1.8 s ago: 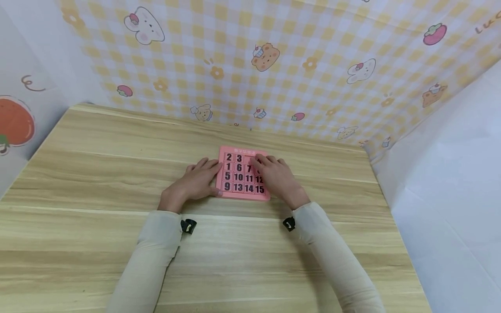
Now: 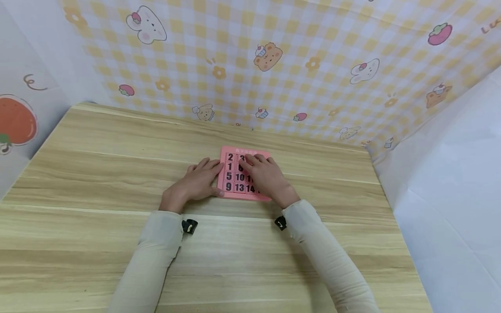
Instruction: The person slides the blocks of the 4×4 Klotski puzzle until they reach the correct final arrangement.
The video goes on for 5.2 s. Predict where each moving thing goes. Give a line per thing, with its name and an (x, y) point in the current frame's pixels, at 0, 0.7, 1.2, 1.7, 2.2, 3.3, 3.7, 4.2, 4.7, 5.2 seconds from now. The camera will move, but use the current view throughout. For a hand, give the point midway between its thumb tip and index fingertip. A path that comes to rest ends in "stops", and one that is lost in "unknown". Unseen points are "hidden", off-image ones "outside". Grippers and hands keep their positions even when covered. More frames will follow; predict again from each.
right hand: (241, 167) (243, 167) (245, 167) (247, 167) (249, 169) (250, 168) (250, 168) (241, 166) (233, 166) (229, 167)

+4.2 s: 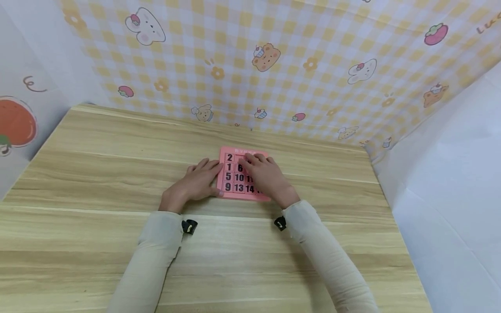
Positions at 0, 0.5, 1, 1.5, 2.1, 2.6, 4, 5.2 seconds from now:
pink number 2 tile: (229, 157) (229, 157) (229, 157) (231, 157) (234, 158) (235, 158) (239, 158) (240, 158)
right hand: (240, 166) (232, 166) (228, 167) (229, 167) (233, 167) (234, 167) (237, 169) (233, 175)

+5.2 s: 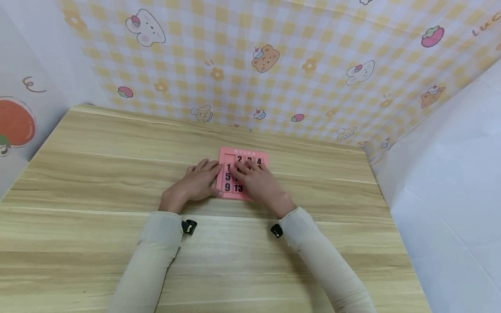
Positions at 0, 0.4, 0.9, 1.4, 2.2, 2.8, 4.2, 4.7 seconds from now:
pink number 1 tile: (229, 168) (228, 167) (229, 166) (229, 165) (229, 162) (229, 160) hidden (229, 158)

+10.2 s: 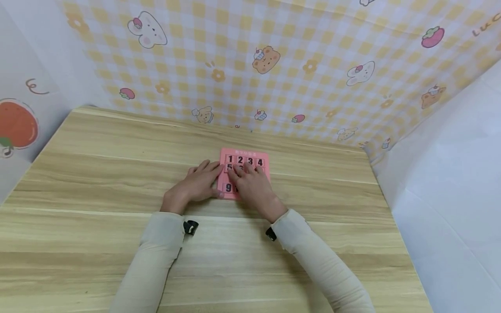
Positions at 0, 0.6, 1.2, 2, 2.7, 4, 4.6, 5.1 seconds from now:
pink number 9 tile: (229, 188) (229, 188) (228, 187) (228, 187) (229, 184) (229, 179) stops
right hand: (228, 178) (229, 178) (230, 196) (228, 197) (229, 195) (229, 190) stops

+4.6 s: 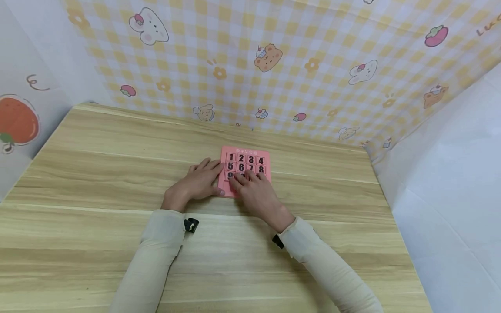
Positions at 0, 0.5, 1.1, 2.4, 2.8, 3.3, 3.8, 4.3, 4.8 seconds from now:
right hand: (230, 187) (230, 186) (239, 189) (242, 196) (240, 196) (239, 196) (236, 195) (232, 195) (231, 195)

